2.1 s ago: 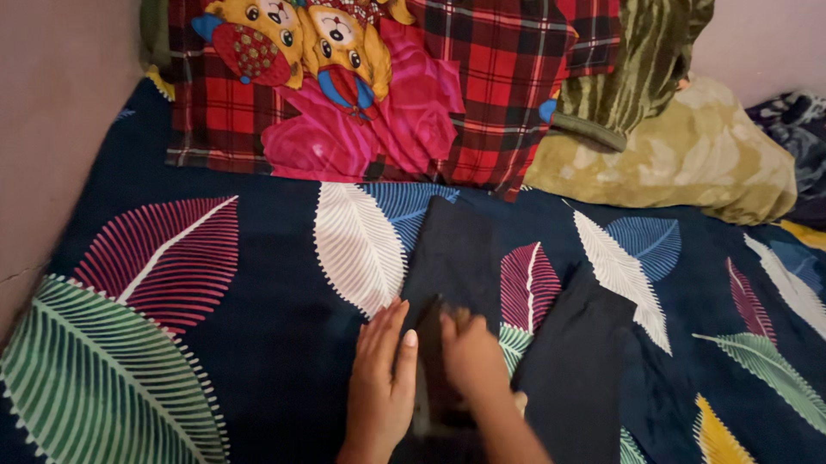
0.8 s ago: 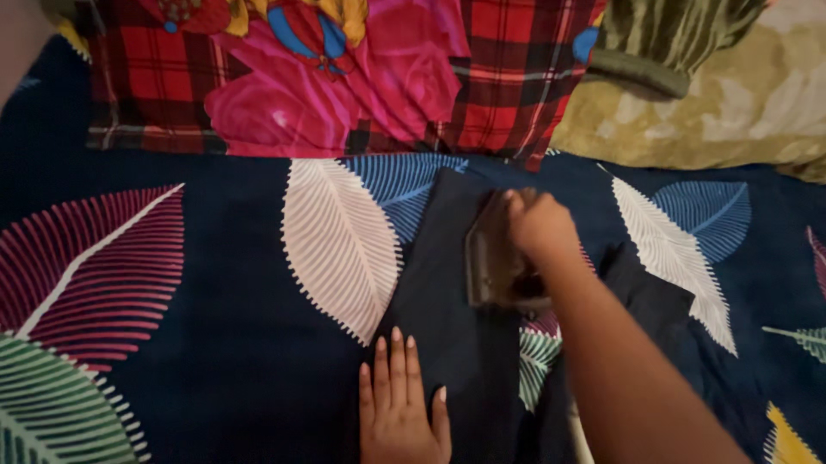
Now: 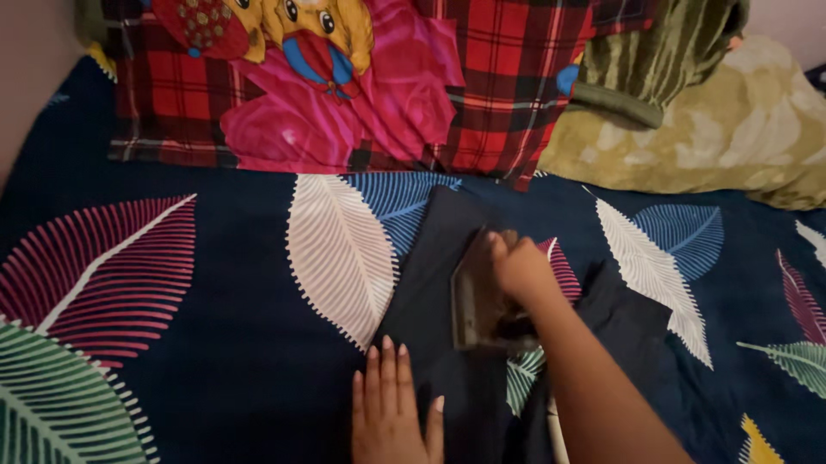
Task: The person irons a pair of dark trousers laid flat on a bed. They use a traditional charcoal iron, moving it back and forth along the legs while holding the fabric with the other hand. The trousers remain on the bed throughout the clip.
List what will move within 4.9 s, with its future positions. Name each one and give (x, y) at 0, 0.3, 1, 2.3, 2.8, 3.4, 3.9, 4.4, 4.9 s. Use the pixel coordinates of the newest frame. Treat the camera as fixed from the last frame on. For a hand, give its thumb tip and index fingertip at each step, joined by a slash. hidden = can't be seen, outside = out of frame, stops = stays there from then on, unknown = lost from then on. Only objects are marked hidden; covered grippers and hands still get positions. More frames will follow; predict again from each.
dark metal clothes iron: (493, 294) (472, 309) (463, 294) (400, 388) (428, 379) (426, 381) outside outside outside
left hand: (440, 397)/(396, 346) (446, 400)/(397, 344) (461, 412)/(402, 355) (321, 385)/(218, 341) (366, 390)/(289, 343) (356, 371)/(283, 325) outside/(362, 400) outside/(383, 453) outside/(387, 409)
right hand: (492, 232)/(517, 249) (466, 249)/(494, 264) (451, 232)/(477, 244) (392, 322)/(421, 338) (437, 311)/(463, 330) (428, 316)/(458, 327) outside outside outside

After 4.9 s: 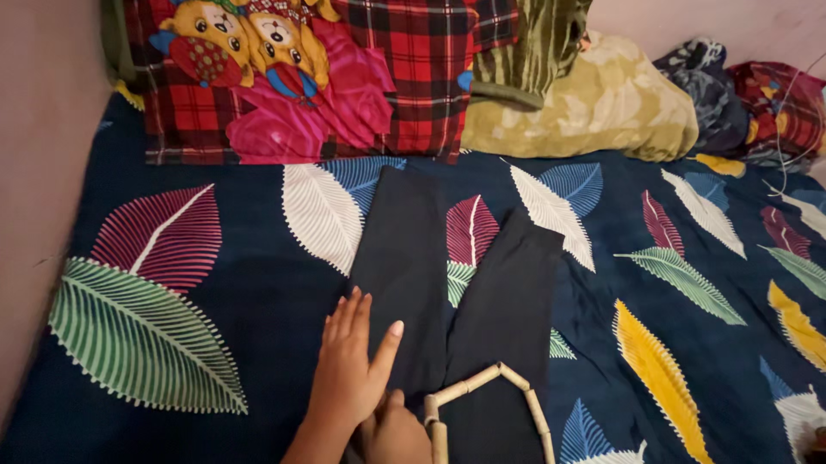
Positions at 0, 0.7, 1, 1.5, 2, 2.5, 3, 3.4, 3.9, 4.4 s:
dark metal clothes iron: (382, 441) (419, 413) (471, 453) (518, 463) (520, 417) (544, 443) (555, 363) (563, 311) (563, 295) (561, 311)
left hand: (397, 327)/(364, 296) (411, 341)/(379, 294) (438, 372)/(410, 320) (450, 408)/(427, 354) (437, 419)/(414, 368) (445, 412)/(422, 359) (499, 372)/(478, 330) (501, 366)/(482, 324) (518, 371)/(497, 328) (521, 365)/(497, 324)
right hand: (365, 405)/(391, 406) (403, 385)/(400, 370) (449, 416)/(470, 382) (511, 420)/(519, 408) (517, 366)/(531, 354) (543, 400)/(549, 402) (556, 316)/(568, 324) (565, 269)/(572, 275) (562, 255)/(574, 265) (562, 270)/(580, 282)

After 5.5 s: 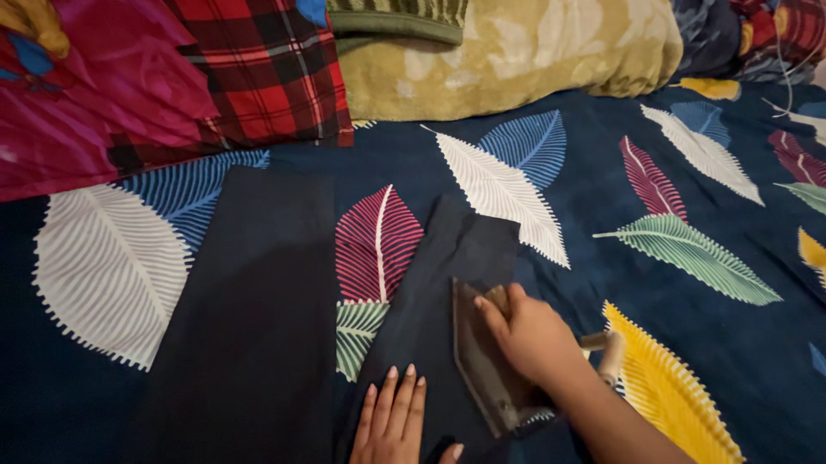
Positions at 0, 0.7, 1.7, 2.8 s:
dark metal clothes iron: (503, 358) (493, 323) outside outside
left hand: (456, 442)/(415, 380) (451, 439)/(413, 378) outside/(390, 405) outside
right hand: (483, 304)/(510, 308) (483, 266)/(495, 268) outside/(588, 409) outside

